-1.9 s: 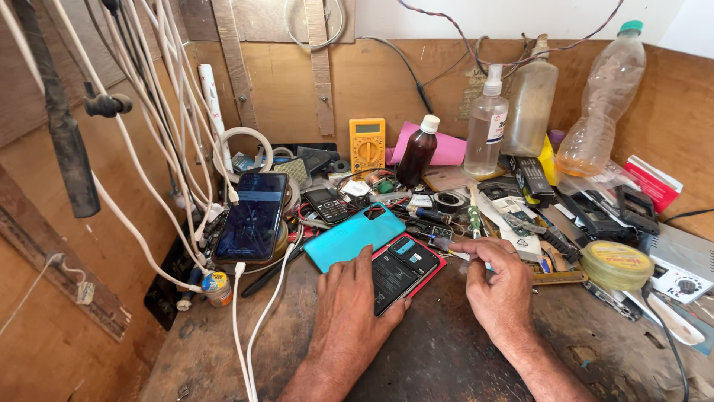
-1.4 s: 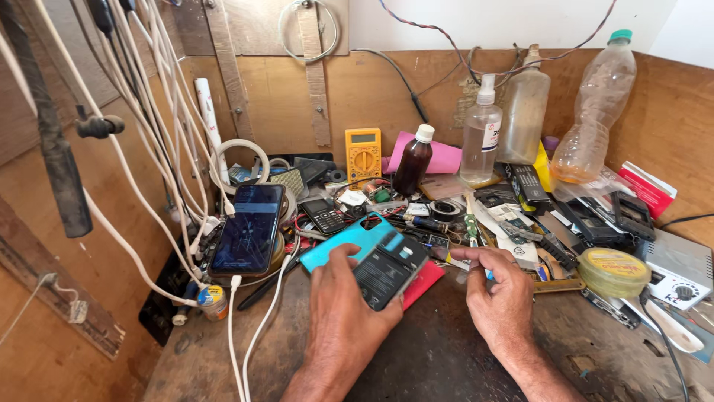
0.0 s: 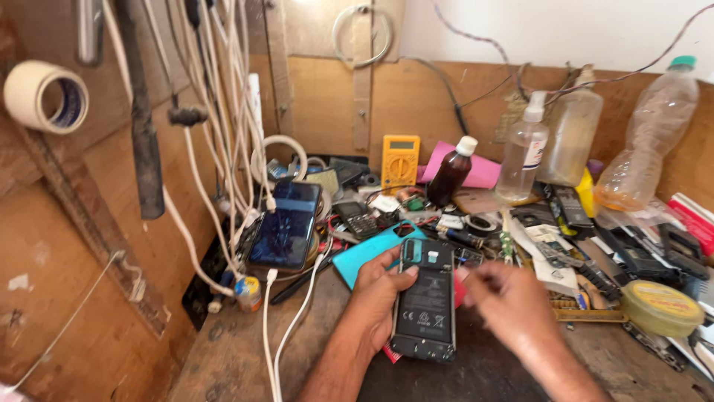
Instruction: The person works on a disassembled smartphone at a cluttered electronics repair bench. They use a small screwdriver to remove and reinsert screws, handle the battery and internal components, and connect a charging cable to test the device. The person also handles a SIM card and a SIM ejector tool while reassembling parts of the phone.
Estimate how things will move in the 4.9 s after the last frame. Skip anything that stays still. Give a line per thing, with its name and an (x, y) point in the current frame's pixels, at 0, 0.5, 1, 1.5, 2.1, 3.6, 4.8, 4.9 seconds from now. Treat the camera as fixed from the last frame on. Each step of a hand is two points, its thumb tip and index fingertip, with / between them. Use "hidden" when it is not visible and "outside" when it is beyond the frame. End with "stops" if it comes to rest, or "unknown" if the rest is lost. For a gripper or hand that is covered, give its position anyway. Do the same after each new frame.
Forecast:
black smartphone with exposed battery: (425, 298) (425, 304) (425, 308) (424, 307) (423, 313) stops
right hand: (461, 272)/(465, 291) (450, 243)/(454, 249) (416, 250)/(420, 252) (418, 250)/(422, 251) (424, 251)/(424, 252) (473, 316)/(479, 320) (457, 252)/(453, 257) (450, 251)/(448, 256)

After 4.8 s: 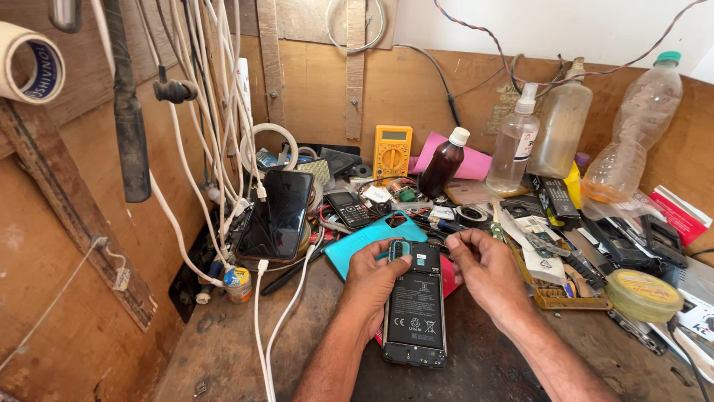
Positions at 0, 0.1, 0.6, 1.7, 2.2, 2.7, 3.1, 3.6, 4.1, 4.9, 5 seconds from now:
right hand: (450, 242)/(446, 247) (444, 241)/(441, 247) (442, 246)/(437, 249) (445, 246)/(439, 250) (443, 249)/(438, 251) stops

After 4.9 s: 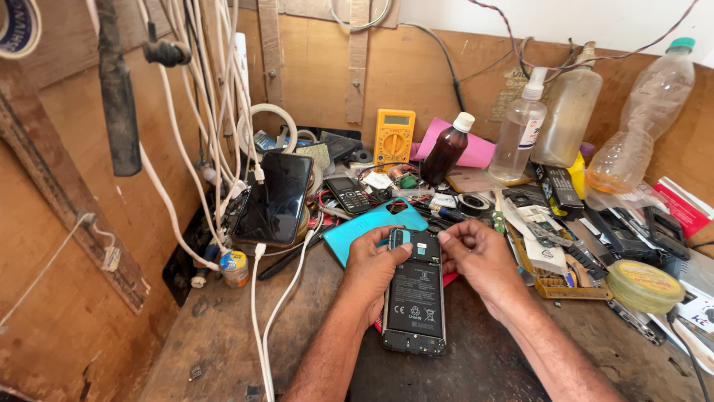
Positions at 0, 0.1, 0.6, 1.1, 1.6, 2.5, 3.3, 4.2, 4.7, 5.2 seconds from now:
small blue screwdriver: hidden hidden hidden hidden (469, 246) (479, 247) (470, 223) (450, 231) (449, 230) (444, 223)
left hand: (409, 245)/(406, 231) (409, 245)/(407, 231) (410, 245)/(412, 237) (410, 247)/(413, 240) (412, 247)/(412, 239) (409, 247)/(413, 241) (407, 244)/(408, 236) (406, 244)/(406, 236) (406, 245)/(408, 236) (409, 265)/(411, 237)
right hand: (444, 235)/(443, 239) (442, 235)/(442, 240) (523, 215)/(520, 220) (483, 236)/(486, 234) (479, 247)/(483, 248) (475, 258)/(489, 255) (476, 212)/(477, 205) (452, 227)/(464, 204) (438, 229)/(454, 216) (427, 231)/(444, 213)

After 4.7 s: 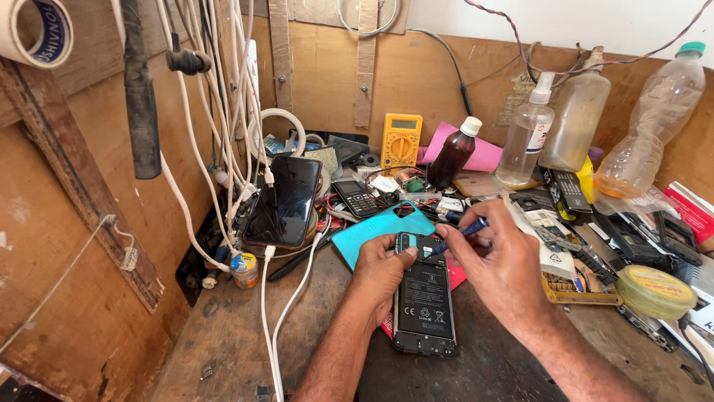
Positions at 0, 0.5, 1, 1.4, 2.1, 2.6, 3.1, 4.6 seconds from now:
black smartphone with exposed battery: (423, 294) (426, 294) (423, 294) (426, 294) (427, 293) (425, 293) (414, 285) (412, 314)
small blue screwdriver: (460, 236) (454, 229) (452, 223) (455, 224) (457, 223) (474, 223) (515, 225) (477, 232)
left hand: (416, 250)/(418, 241) (420, 269)/(421, 242) (419, 269)/(418, 239) (421, 268)/(421, 239) (421, 270)/(421, 240) (420, 263)/(417, 238) (401, 238)/(407, 229) (420, 265)/(428, 255)
right hand: (449, 234)/(464, 221) (438, 236)/(455, 219) (434, 231)/(452, 213) (437, 231)/(452, 212) (437, 233)/(451, 216) (466, 221)/(479, 196) (516, 214)/(532, 198) (481, 223)/(489, 203)

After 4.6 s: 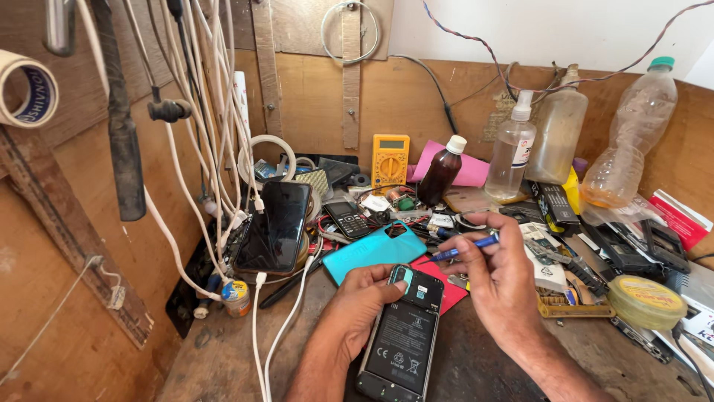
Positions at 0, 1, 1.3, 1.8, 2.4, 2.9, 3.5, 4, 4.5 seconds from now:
small blue screwdriver: (460, 250) (432, 251) (424, 240) (420, 235) (418, 236) (418, 236) (421, 232) (425, 233) (437, 233)
right hand: (463, 241)/(470, 220) (430, 248)/(440, 238) (412, 242)/(423, 225) (410, 240)/(426, 222) (406, 238)/(425, 222) (403, 242)/(417, 222) (408, 241)/(421, 219) (406, 238)/(425, 222) (427, 233)/(439, 213)

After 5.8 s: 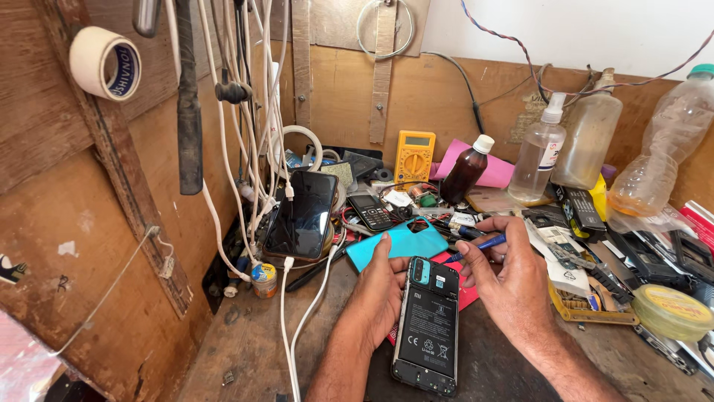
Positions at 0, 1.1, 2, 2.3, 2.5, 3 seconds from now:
black smartphone with exposed battery: (428, 325) (426, 320) (420, 294) stops
small blue screwdriver: (475, 249) (517, 265) (514, 267) (498, 272) (478, 269) (472, 271)
left hand: (384, 236)/(427, 260) (429, 280)/(425, 270) (437, 269)/(422, 248) (455, 288)/(426, 250) (463, 305)/(432, 251) (459, 320)/(432, 283)
right hand: (462, 246)/(480, 231) (513, 251)/(534, 245) (510, 261)/(520, 261) (491, 266)/(504, 267) (486, 272)/(498, 270) (486, 267)/(496, 273)

